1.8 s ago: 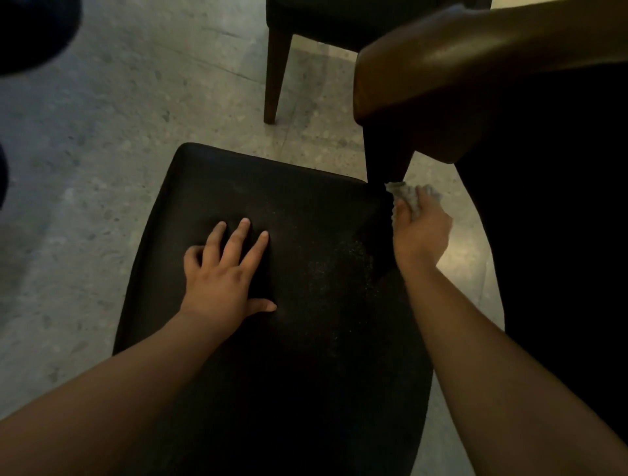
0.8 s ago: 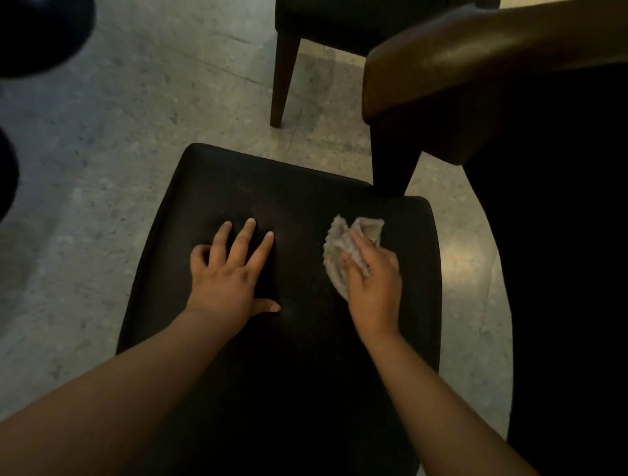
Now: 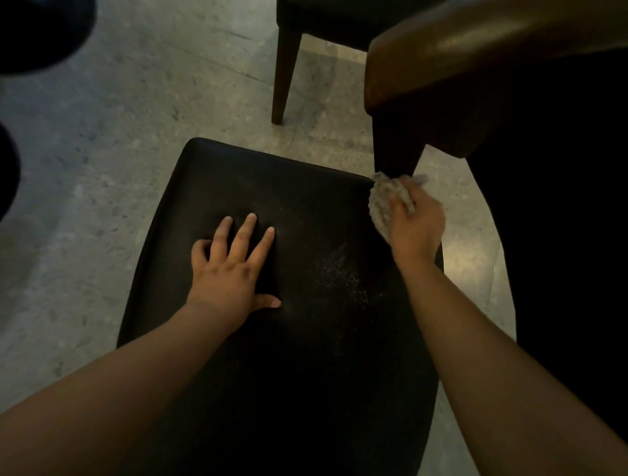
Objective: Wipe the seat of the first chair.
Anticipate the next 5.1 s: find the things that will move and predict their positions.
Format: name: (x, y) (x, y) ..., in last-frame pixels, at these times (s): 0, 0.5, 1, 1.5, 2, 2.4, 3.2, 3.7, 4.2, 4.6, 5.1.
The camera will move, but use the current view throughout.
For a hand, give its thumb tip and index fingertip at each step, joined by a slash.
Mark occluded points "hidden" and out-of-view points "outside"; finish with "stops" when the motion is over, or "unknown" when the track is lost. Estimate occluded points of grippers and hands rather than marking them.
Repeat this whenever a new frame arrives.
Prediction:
grey cleaning cloth: (389, 201) (370, 198) (334, 235) (320, 238) (324, 213) (337, 187) (305, 221) (307, 190) (307, 177) (292, 198) (261, 241)
left hand: (283, 297)/(270, 222) (282, 296)/(270, 221) (282, 296)/(270, 221) (282, 296)/(269, 221) (281, 296)/(270, 221) (282, 297)/(269, 220) (249, 298)/(204, 207) (252, 299)/(204, 207) (251, 300)/(204, 209) (250, 299)/(204, 208) (249, 298)/(193, 207)
right hand: (396, 193)/(403, 176) (380, 196)/(384, 172) (339, 228)/(342, 204) (326, 237)/(323, 211) (327, 219)/(327, 197) (332, 171)/(340, 166) (303, 226)/(303, 205) (308, 191)/(309, 172) (307, 161)/(310, 149) (293, 183)/(292, 164) (261, 229)/(255, 209)

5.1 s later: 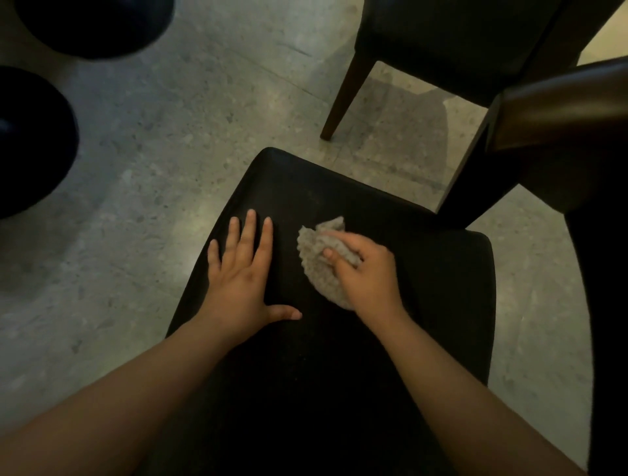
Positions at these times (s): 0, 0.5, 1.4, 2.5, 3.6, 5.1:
grey cleaning cloth: (325, 259) (344, 192) (356, 194) (285, 212) (259, 180) (333, 207)
left hand: (302, 314)/(265, 216) (291, 307)/(231, 218) (292, 307)/(228, 219) (291, 307)/(229, 218) (262, 292)/(206, 230) (262, 292)/(206, 229)
right hand: (327, 248)/(324, 226) (340, 187)/(338, 172) (360, 159)/(356, 169) (280, 217)/(277, 195) (249, 192)/(246, 171) (328, 187)/(331, 170)

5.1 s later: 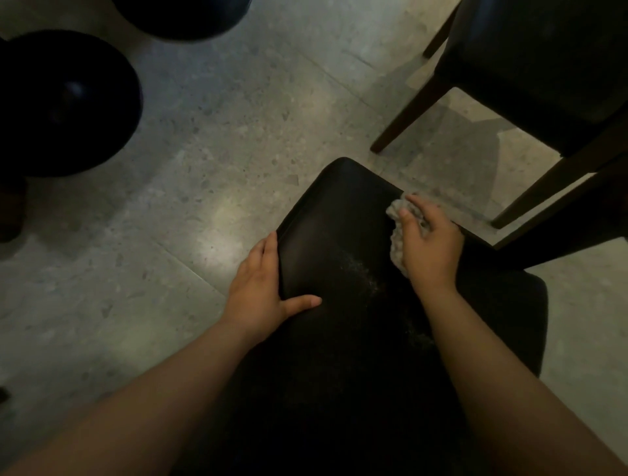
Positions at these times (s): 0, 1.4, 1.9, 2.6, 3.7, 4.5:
grey cleaning cloth: (403, 228) (538, 379) (484, 365) (503, 372) (492, 368) (430, 376)
left hand: (321, 299)/(274, 227) (355, 349)/(318, 266) (354, 351)/(317, 267) (353, 348)/(317, 267) (350, 342)/(316, 265) (350, 343)/(317, 265)
right hand: (404, 207)/(407, 191) (554, 364)/(559, 352) (486, 354)/(492, 333) (505, 368)/(506, 344) (495, 364)/(503, 342) (441, 355)/(445, 344)

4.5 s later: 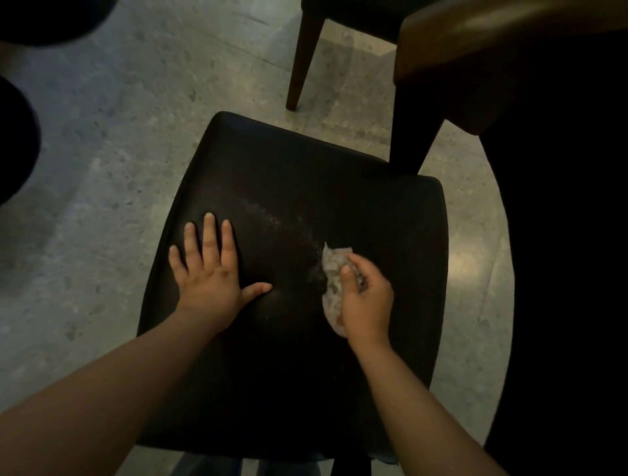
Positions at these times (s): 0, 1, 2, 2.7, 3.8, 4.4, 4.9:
grey cleaning cloth: (337, 283) (367, 224) (322, 227) (312, 192) (287, 189) (281, 179) (245, 198)
left hand: (271, 279)/(219, 218) (271, 279)/(221, 217) (269, 283)/(221, 216) (240, 305)/(180, 231) (245, 305)/(179, 233) (216, 307)/(162, 235) (221, 307)/(159, 241)
right hand: (344, 263)/(341, 251) (370, 213)/(367, 201) (328, 214)/(319, 198) (316, 178)/(310, 165) (293, 176)/(285, 161) (284, 164)/(276, 151) (247, 188)/(238, 172)

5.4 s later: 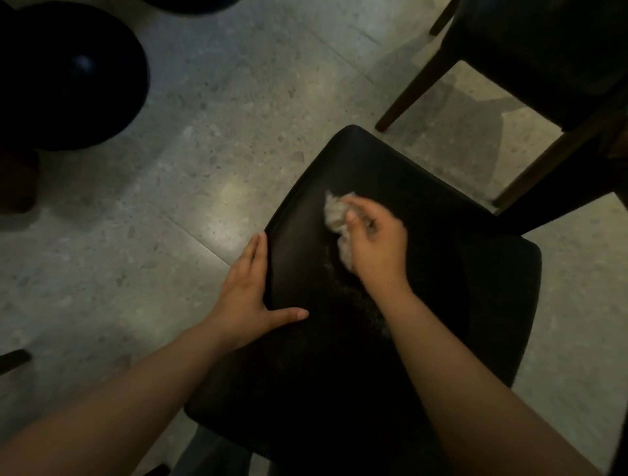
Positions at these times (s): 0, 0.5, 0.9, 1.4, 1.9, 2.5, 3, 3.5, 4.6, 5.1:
grey cleaning cloth: (342, 223) (318, 227) (300, 206) (322, 169) (319, 160) (389, 251) (472, 373) (523, 392) (464, 342) (434, 334)
left hand: (307, 313)/(260, 229) (291, 309)/(248, 247) (292, 307)/(249, 247) (291, 306)/(249, 246) (292, 307)/(250, 246) (292, 306)/(243, 245) (345, 359)/(341, 299) (343, 396)/(346, 318) (343, 395)/(345, 316) (325, 411)/(326, 330)
right hand: (347, 213)/(342, 192) (322, 222)/(315, 201) (302, 210)/(292, 195) (317, 176)/(322, 156) (316, 156)/(318, 140) (389, 236)/(389, 219) (485, 359)/(488, 342) (535, 385)/(534, 374) (473, 338)/(474, 321) (435, 330)/(437, 312)

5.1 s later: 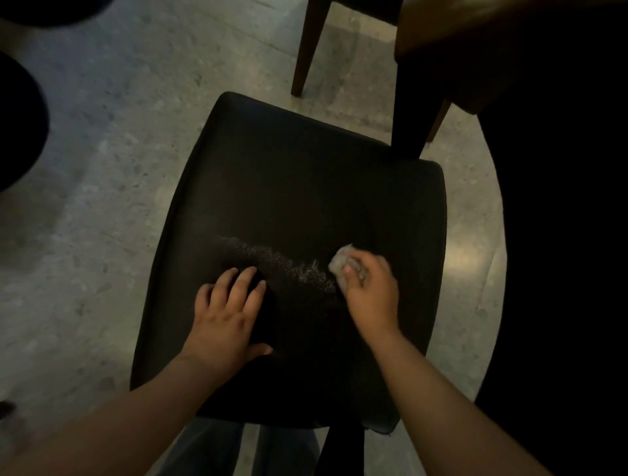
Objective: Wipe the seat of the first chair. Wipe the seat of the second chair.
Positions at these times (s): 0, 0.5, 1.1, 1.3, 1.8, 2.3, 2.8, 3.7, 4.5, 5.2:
grey cleaning cloth: (346, 267) (423, 206) (360, 269) (374, 259) hidden hidden hidden hidden hidden hidden
left hand: (263, 363)/(253, 293) (272, 353)/(262, 283) (261, 317)/(261, 267) (250, 297)/(248, 246) unknown
right hand: (346, 263)/(346, 247) (424, 196)/(428, 190) (362, 263)/(362, 240) (375, 246)/(378, 218) unknown

